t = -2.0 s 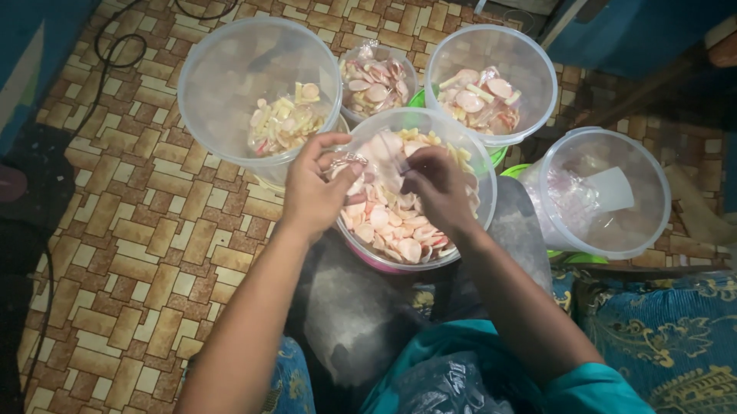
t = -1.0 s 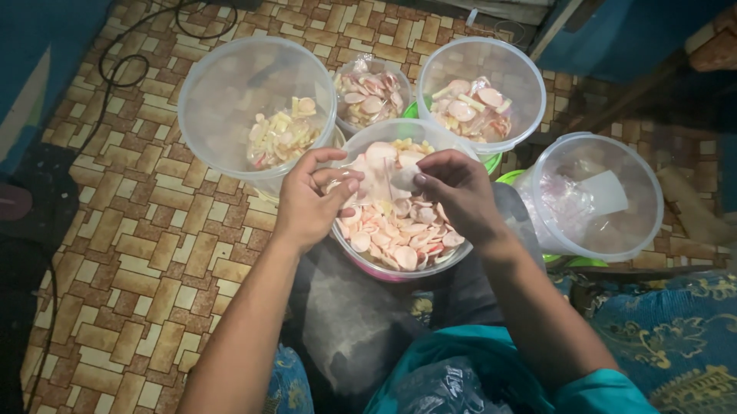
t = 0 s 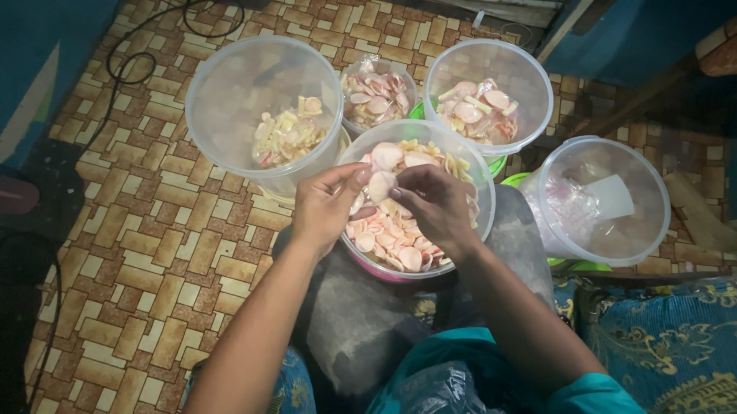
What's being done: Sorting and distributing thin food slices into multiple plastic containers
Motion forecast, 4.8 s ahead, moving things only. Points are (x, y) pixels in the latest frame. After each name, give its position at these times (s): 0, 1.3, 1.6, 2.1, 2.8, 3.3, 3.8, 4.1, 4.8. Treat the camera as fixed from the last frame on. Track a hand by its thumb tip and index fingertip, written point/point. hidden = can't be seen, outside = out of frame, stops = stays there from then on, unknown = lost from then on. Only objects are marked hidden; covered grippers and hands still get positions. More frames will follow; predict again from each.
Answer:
small clear plastic bag: (371, 192) (374, 194) (374, 191) (376, 191) (353, 178) (376, 192) (381, 202) stops
round pink cracker slice: (381, 185) (370, 207) (368, 205) (361, 205) (342, 188) (360, 212) (367, 219) (370, 221) (373, 220)
pale yellow cracker stick: hidden hidden hidden hidden hidden (419, 185) (405, 196) (401, 196) (387, 187)
left hand: (366, 171)/(365, 161) (369, 172)/(383, 161) (384, 192)/(369, 149) (367, 185)/(350, 151) (335, 158)/(331, 148) (372, 189)/(363, 164) (382, 206)/(379, 180) (383, 205)/(380, 181) (376, 180)/(378, 176)
right hand: (387, 190)/(393, 176) (377, 199)/(377, 196) (383, 187)/(389, 188) (421, 178)/(417, 165) (448, 234)/(458, 227) (430, 193)/(421, 179) (411, 197)/(407, 183) (406, 201)/(405, 186) (391, 197)/(398, 177)

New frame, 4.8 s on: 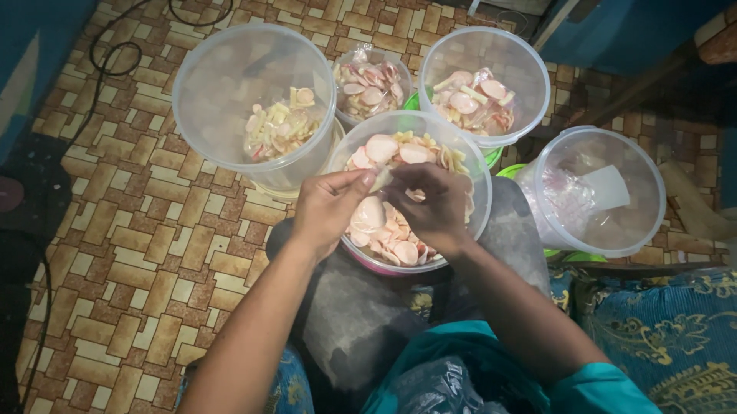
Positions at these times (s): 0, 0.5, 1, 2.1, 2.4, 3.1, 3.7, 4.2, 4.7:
small clear plastic bag: (373, 200) (378, 193) (382, 191) (386, 192) (382, 199) (385, 199) (385, 196) (376, 185) (348, 172)
round pink cracker slice: (367, 214) (374, 211) (381, 206) (387, 203) (383, 211) (385, 211) (387, 205) (369, 197) (342, 184)
pale yellow cracker stick: (381, 179) (374, 182) (379, 178) (381, 179) (371, 189) (370, 191) (367, 186) hidden hidden
left hand: (369, 172)/(372, 168) (385, 198)/(370, 146) (379, 191)/(363, 151) (382, 191)/(350, 158) (389, 194)/(368, 167) (385, 197)/(370, 171) (376, 187)/(363, 166) (360, 172)/(346, 156) (327, 158)/(311, 149)
right hand: (385, 190)/(393, 170) (388, 183)/(387, 176) (386, 187)/(394, 177) (396, 184)/(397, 184) (395, 194)/(389, 185) (404, 204)/(394, 191) (407, 180)/(396, 187) (451, 162)/(442, 151) (457, 215)/(458, 215)

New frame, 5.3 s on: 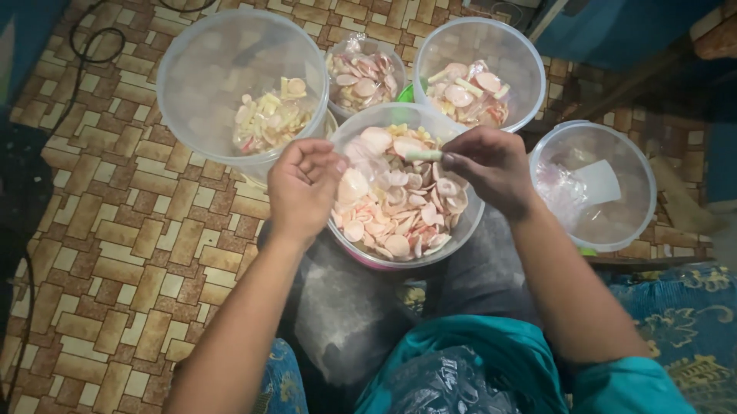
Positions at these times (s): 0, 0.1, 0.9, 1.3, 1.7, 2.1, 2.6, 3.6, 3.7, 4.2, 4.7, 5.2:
small clear plastic bag: (359, 174) (367, 178) (369, 189) (365, 191) (363, 190) (362, 196) (363, 190) (360, 183) (358, 182) (321, 153) (315, 152) (318, 160)
round pink cracker slice: (351, 185) (358, 190) (366, 201) (362, 205) (357, 204) (356, 210) (359, 202) (357, 199) (357, 198) (304, 167) (307, 174) (309, 179)
pale yellow cracker stick: hidden hidden hidden hidden hidden hidden hidden (334, 181) (337, 176) (288, 154) (283, 151) (290, 155)
pale yellow cracker stick: (423, 154) (415, 151) (383, 169) (380, 170) (373, 170) (373, 184) (373, 171) hidden hidden (313, 145) (317, 156) (320, 162)
left hand: (342, 161)/(327, 144) (350, 168)/(336, 147) (368, 171)/(361, 159) (363, 167)/(357, 159) (354, 162)/(354, 161) (362, 166)/(360, 162) (362, 168)/(354, 140) (366, 165)/(356, 146) (366, 167)/(350, 141) (330, 152)/(297, 121) (311, 138)/(294, 124) (314, 146)/(300, 134)
right hand: (436, 160)/(441, 149) (424, 163)/(431, 149) (395, 174)/(397, 165) (389, 178)/(387, 166) (390, 185)/(388, 177) (381, 191)/(384, 184) (390, 185)/(392, 176) (381, 188)/(385, 187) (382, 183)/(382, 186) (401, 156)/(388, 146) (395, 196)/(392, 195) (391, 187)/(389, 177)

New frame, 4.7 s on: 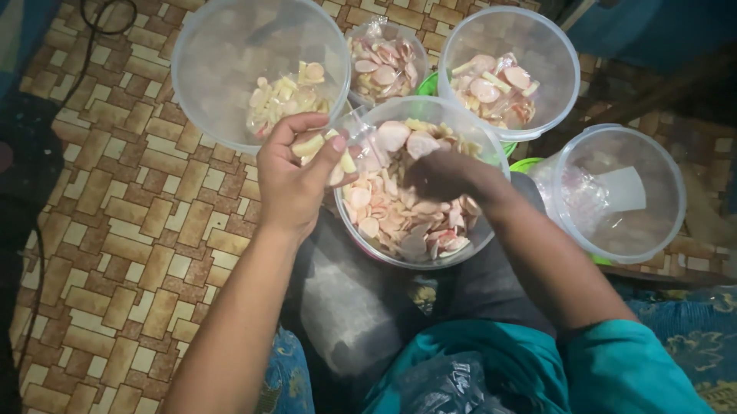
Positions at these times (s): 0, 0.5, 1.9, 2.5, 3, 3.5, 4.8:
small clear plastic bag: (341, 148) (342, 157) (373, 163) stops
round pink cracker slice: (330, 171) (332, 176) (344, 177) (348, 180) hidden hidden hidden
pale yellow cracker stick: (307, 146) (314, 150) (336, 162) (340, 167) (338, 167) (339, 168) (346, 169)
pale yellow cracker stick: (342, 153) (345, 159) (363, 163) (365, 164) (362, 161) (362, 161) (369, 165)
pale yellow cracker stick: hidden hidden (415, 155) (392, 159) (384, 157) stops
left hand: (338, 134)/(319, 117) (339, 142)/(325, 128) (370, 168)/(349, 136) (377, 166)/(357, 142) (376, 162)/(352, 138) (376, 159)/(353, 139) (386, 167)/(369, 138)
right hand: (414, 194)/(411, 192) (409, 183)/(407, 172) (431, 165)/(427, 149) (414, 165)/(414, 153) (401, 161)/(397, 146) (394, 178)/(395, 164) (405, 178)/(397, 175)

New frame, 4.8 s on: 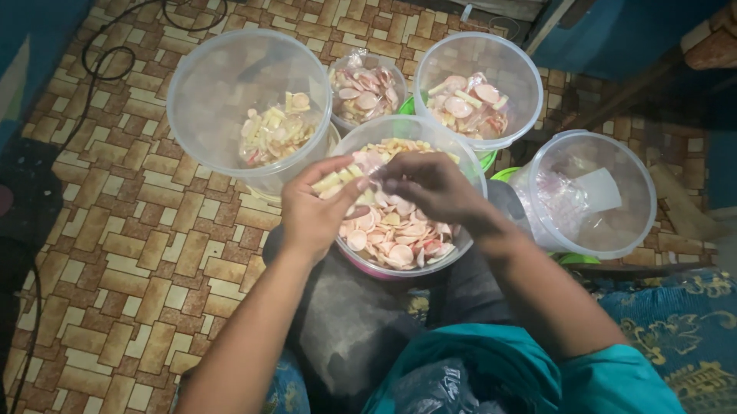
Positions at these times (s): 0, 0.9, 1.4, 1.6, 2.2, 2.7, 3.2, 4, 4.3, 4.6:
small clear plastic bag: (352, 179) (329, 167) (329, 167) (333, 166) (339, 170) (342, 174) (343, 170) (342, 172) (343, 173) (347, 178)
pale yellow cracker stick: (327, 183) (295, 168) (294, 169) (297, 169) (303, 172) (308, 175) (311, 178) (312, 182) (317, 184) (320, 182)
pale yellow cracker stick: (348, 178) (326, 173) (325, 172) (329, 170) (333, 174) (336, 175) (335, 171) (333, 174) (335, 176) (351, 186)
pale yellow cracker stick: (359, 175) (335, 165) (334, 166) (337, 166) (341, 169) (345, 170) (344, 166) (342, 168) (344, 171) (358, 180)
pale yellow cracker stick: hidden hidden hidden hidden (389, 148) (381, 165) (360, 163) (358, 165) (360, 168) (367, 175)
left hand: (363, 179)/(347, 154) (322, 155)/(311, 141) (329, 160)/(309, 140) (331, 163)/(308, 139) (339, 167)/(314, 142) (349, 171)/(326, 146) (351, 171)/(326, 146) (349, 169)/(324, 148) (348, 169)/(329, 152) (345, 166)/(339, 143)
right hand: (381, 187)/(374, 185) (404, 152)/(400, 149) (396, 168)/(397, 167) (399, 170)/(394, 167) (404, 157)/(404, 141) (395, 169)/(392, 155) (373, 172)/(372, 156) (367, 179)/(365, 167) (368, 178)/(366, 168) (375, 179)/(376, 176)

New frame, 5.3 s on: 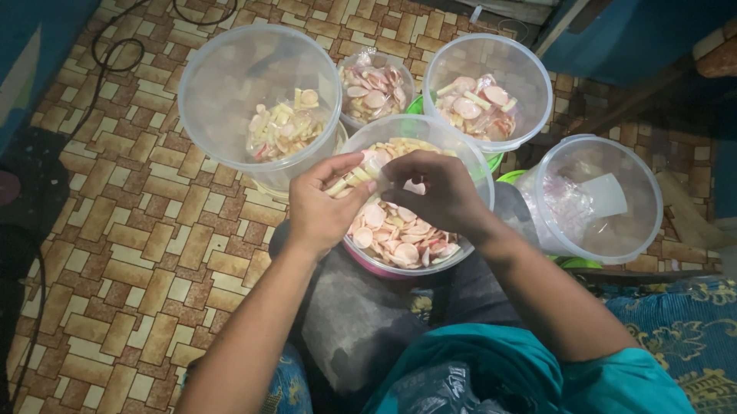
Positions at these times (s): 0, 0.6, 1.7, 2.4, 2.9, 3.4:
left hand: (375, 182)/(358, 151) (370, 179)/(359, 153) (372, 177)/(356, 152) (372, 179)/(359, 154) (375, 183)/(365, 157) (374, 192)/(372, 166)

